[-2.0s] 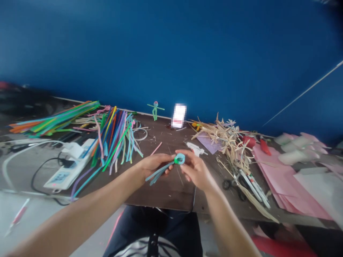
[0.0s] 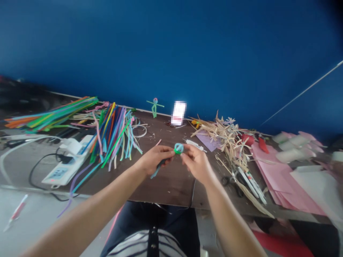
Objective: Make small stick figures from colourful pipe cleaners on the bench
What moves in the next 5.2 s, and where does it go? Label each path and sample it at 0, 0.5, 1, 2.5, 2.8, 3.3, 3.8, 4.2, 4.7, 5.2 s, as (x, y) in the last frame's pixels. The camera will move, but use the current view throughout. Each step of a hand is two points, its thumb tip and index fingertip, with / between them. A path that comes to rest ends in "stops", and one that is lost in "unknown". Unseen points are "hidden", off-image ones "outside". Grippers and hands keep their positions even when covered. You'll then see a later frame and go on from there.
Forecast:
light blue and green pipe cleaner figure: (177, 150) (177, 151) (177, 149) (178, 151) (177, 152) (178, 152) (178, 154) (179, 158) (181, 169) (180, 168)
left hand: (177, 153)/(175, 157) (176, 153)/(175, 156) (175, 152)/(176, 154) (178, 154)/(178, 156) (175, 154)/(176, 154) (176, 154)/(177, 151) (177, 158)/(177, 159) (180, 161)/(182, 161) (181, 170)/(179, 172) (176, 170)/(174, 170)
right hand: (181, 154)/(179, 147) (181, 154)/(178, 150) (183, 153)/(184, 147) (187, 157)/(183, 161) (185, 164)/(181, 167) (188, 160)/(185, 163) (187, 159)/(184, 161) (188, 161)/(185, 161) (190, 168)/(185, 166) (188, 164)/(187, 167)

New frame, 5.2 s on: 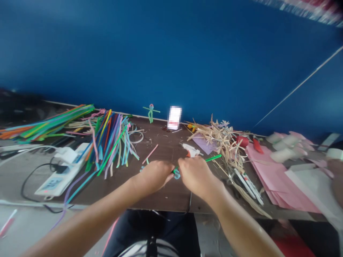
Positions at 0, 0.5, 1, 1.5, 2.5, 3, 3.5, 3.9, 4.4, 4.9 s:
light blue and green pipe cleaner figure: (176, 173) (174, 159) (174, 157) (174, 157) (176, 176) (176, 173) (175, 160) (173, 157) (173, 158) (174, 160)
left hand: (172, 175)/(170, 175) (172, 163)/(170, 163) (173, 158)/(173, 160) (174, 157)/(174, 162) (173, 178)/(174, 180) (172, 176)/(168, 177) (172, 166)/(177, 158) (172, 160)/(175, 159) (172, 161)/(174, 154) (175, 161)/(177, 157)
right hand: (184, 168)/(183, 171) (183, 172)/(176, 162) (183, 173)/(174, 162) (184, 168)/(177, 162) (185, 171)/(183, 172) (184, 166)/(182, 171) (183, 172)/(174, 167) (179, 177)/(171, 162) (181, 178)/(175, 170) (184, 173)/(179, 169)

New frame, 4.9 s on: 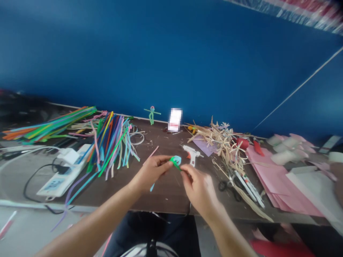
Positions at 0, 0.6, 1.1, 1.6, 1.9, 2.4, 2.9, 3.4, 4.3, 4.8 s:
left hand: (175, 162)/(177, 158) (174, 164)/(173, 170) (175, 163)/(172, 171) (175, 160)/(178, 163) (172, 165)/(174, 155) (174, 163)/(176, 158) (174, 164)/(176, 165) (175, 162)/(176, 158) (177, 167)/(179, 165) (177, 163)/(179, 161)
right hand: (184, 174)/(179, 170) (184, 171)/(181, 171) (182, 170)/(179, 164) (181, 167)/(177, 163) (180, 163)/(178, 162) (177, 163)/(176, 165) (177, 163)/(177, 167) (176, 163)/(176, 167) (179, 164)/(181, 167) (180, 166)/(177, 166)

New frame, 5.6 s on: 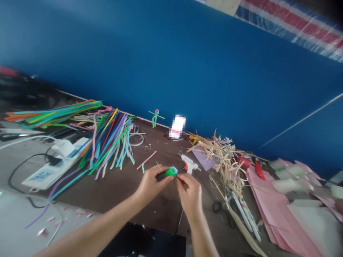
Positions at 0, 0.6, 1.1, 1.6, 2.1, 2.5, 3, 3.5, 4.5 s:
light blue and green pipe cleaner figure: (171, 172) (169, 174) (170, 174) (170, 174) (169, 173) (170, 177) (171, 178) (171, 180) (172, 176)

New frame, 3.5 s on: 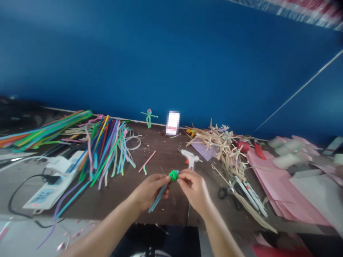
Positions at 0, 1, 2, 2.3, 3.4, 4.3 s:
left hand: (172, 176)/(173, 182) (170, 179)/(175, 166) (170, 181)/(174, 166) (170, 179)/(176, 167) (174, 178)/(177, 177) (175, 181)/(176, 175)
right hand: (180, 179)/(175, 180) (179, 177)/(174, 179) (178, 181)/(177, 186) (178, 180)/(177, 185) (175, 177)/(173, 173) (176, 179)/(171, 174)

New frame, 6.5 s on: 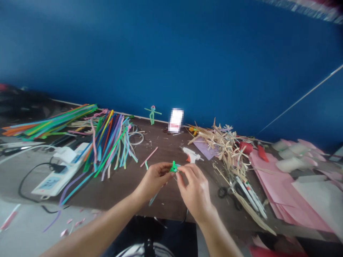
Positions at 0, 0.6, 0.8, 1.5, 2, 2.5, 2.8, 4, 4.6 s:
light blue and green pipe cleaner figure: (174, 168) (175, 168) (175, 169) (175, 169) (176, 174) (178, 180) (177, 180) (172, 157) (173, 158)
left hand: (176, 173)/(177, 165) (177, 173)/(177, 167) (178, 174)/(177, 167) (178, 173)/(176, 166) (179, 179)/(180, 171) (179, 185)/(184, 178) (180, 183)/(182, 178) (173, 159)/(172, 159) (174, 162)/(176, 160)
right hand: (181, 173)/(176, 170) (182, 176)/(178, 172) (183, 175)/(180, 174) (182, 176)/(178, 175) (181, 170)/(178, 168) (178, 170)/(175, 172) (177, 172)/(174, 174) (179, 161)/(176, 158) (180, 162)/(177, 163)

